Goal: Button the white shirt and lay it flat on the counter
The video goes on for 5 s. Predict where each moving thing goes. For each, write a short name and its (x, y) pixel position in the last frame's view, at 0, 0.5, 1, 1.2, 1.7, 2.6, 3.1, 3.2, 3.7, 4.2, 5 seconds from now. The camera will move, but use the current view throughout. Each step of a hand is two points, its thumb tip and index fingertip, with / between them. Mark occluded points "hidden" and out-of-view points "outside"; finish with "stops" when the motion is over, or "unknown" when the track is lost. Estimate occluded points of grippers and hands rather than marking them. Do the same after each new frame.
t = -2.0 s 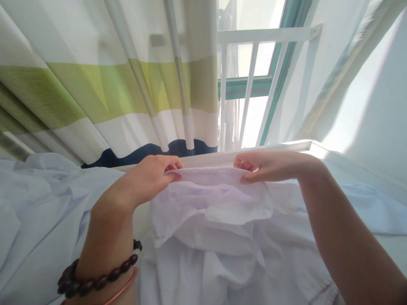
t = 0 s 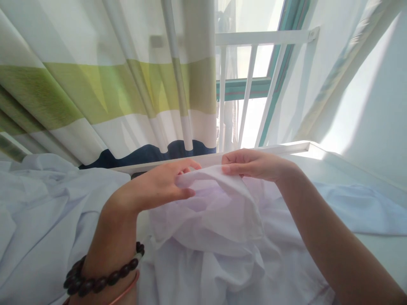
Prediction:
left hand: (197, 190)/(200, 179) (216, 209)/(204, 202) (211, 198)/(210, 183) (206, 177)/(206, 173) (218, 196)/(211, 183) (207, 180)/(203, 177) (208, 175)/(209, 181) (206, 174)/(206, 180) (203, 177)/(202, 174) (212, 173)/(218, 173) (203, 172)/(201, 169)
right hand: (222, 174)/(235, 177) (227, 181)/(223, 177) (234, 202)/(230, 192) (237, 194)/(225, 185) (228, 166)/(219, 165) (230, 183)/(223, 171) (222, 201)/(219, 177) (227, 191)/(221, 178) (242, 179)/(237, 184) (250, 180)/(240, 176) (237, 166)/(251, 175)

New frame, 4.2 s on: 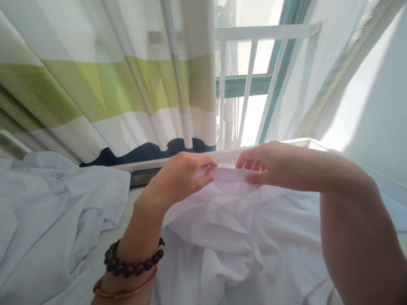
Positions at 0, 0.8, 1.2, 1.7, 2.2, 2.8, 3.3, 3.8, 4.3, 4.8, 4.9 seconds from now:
white long-sleeved shirt: (226, 235) (224, 232) (225, 221) (223, 220) (223, 224) (220, 225) (220, 230) (221, 232) stops
left hand: (210, 170)/(216, 171) (201, 169)/(199, 166) (168, 163)/(170, 159) (174, 166)/(172, 151) (186, 177)/(189, 169) (161, 151)/(161, 154) (187, 171)/(188, 174) (202, 167)/(206, 166) (207, 170)/(207, 173) (210, 175)/(211, 178) (210, 177)/(213, 178)
right hand: (248, 177)/(238, 173) (235, 162)/(249, 172) unknown

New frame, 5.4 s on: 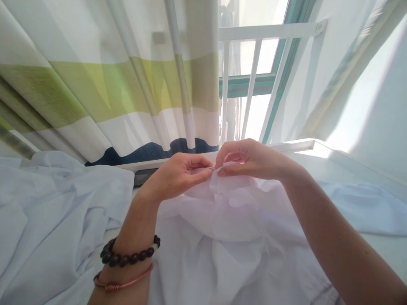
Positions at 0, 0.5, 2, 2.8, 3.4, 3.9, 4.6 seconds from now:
left hand: (214, 173)/(216, 176) (212, 175)/(214, 178) (213, 182)/(214, 185) (220, 176)/(218, 176) (215, 175)/(219, 171) (213, 174)/(216, 168) (215, 167)/(215, 164)
right hand: (220, 174)/(219, 172) (221, 173)/(219, 172) (219, 180)/(219, 178) (226, 180)/(233, 182) (220, 182)/(242, 179) (219, 173)/(222, 179) (220, 169)/(217, 175)

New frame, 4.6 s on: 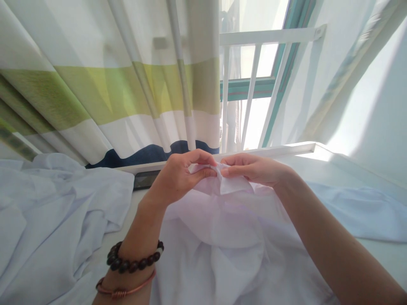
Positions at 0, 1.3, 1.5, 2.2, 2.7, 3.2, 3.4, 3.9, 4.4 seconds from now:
left hand: (215, 171)/(215, 167) (215, 173)/(216, 172) (213, 174)/(214, 174) (210, 172)/(211, 173) (215, 171)/(216, 168) (214, 176)/(213, 179) (212, 174)/(209, 181) (202, 173)/(198, 172) (197, 174)/(189, 169)
right hand: (220, 173)/(216, 179) (221, 176)/(217, 185) (221, 176)/(216, 184) (215, 172)/(212, 180) (216, 171)/(216, 181) (220, 184)/(231, 185) (227, 177)/(238, 178) (250, 161)/(248, 163) (239, 154)/(240, 154)

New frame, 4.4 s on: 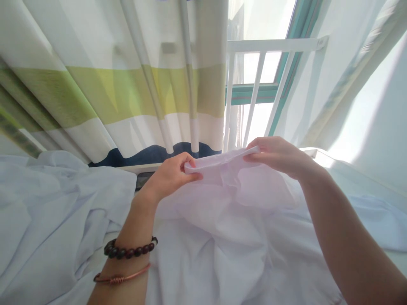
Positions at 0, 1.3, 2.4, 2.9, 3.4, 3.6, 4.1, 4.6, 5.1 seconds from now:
white long-sleeved shirt: (232, 233) (236, 215) (239, 236) (242, 239) (243, 238) (241, 238) (236, 227) (237, 231) (235, 232)
left hand: (202, 175)/(193, 170) (219, 185)/(218, 176) (222, 234)/(223, 208) (209, 214)/(209, 195) (200, 214)/(201, 201) (210, 184)/(211, 176) (214, 185)/(214, 175) (200, 175)/(197, 164) (181, 192)/(178, 187)
right hand: (244, 158)/(244, 157) (231, 175)/(231, 167) (256, 244)/(245, 212) (257, 207)/(252, 188) (273, 216)/(262, 208) (246, 176)/(243, 174) (226, 179)/(229, 170) (227, 179)/(230, 170) unknown

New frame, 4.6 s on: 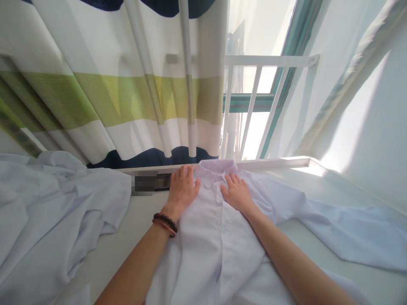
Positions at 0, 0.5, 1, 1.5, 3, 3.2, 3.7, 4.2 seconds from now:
white long-sleeved shirt: (230, 237) (228, 238) (226, 236) (229, 237) (258, 243) (262, 247) (262, 247) (269, 246)
left hand: (196, 180)/(194, 169) (177, 196)/(174, 191) (183, 200)/(180, 198) (189, 204)/(192, 198) (183, 250)/(195, 216) (168, 216)/(175, 198) (152, 272)/(158, 250) (148, 238)/(156, 231)

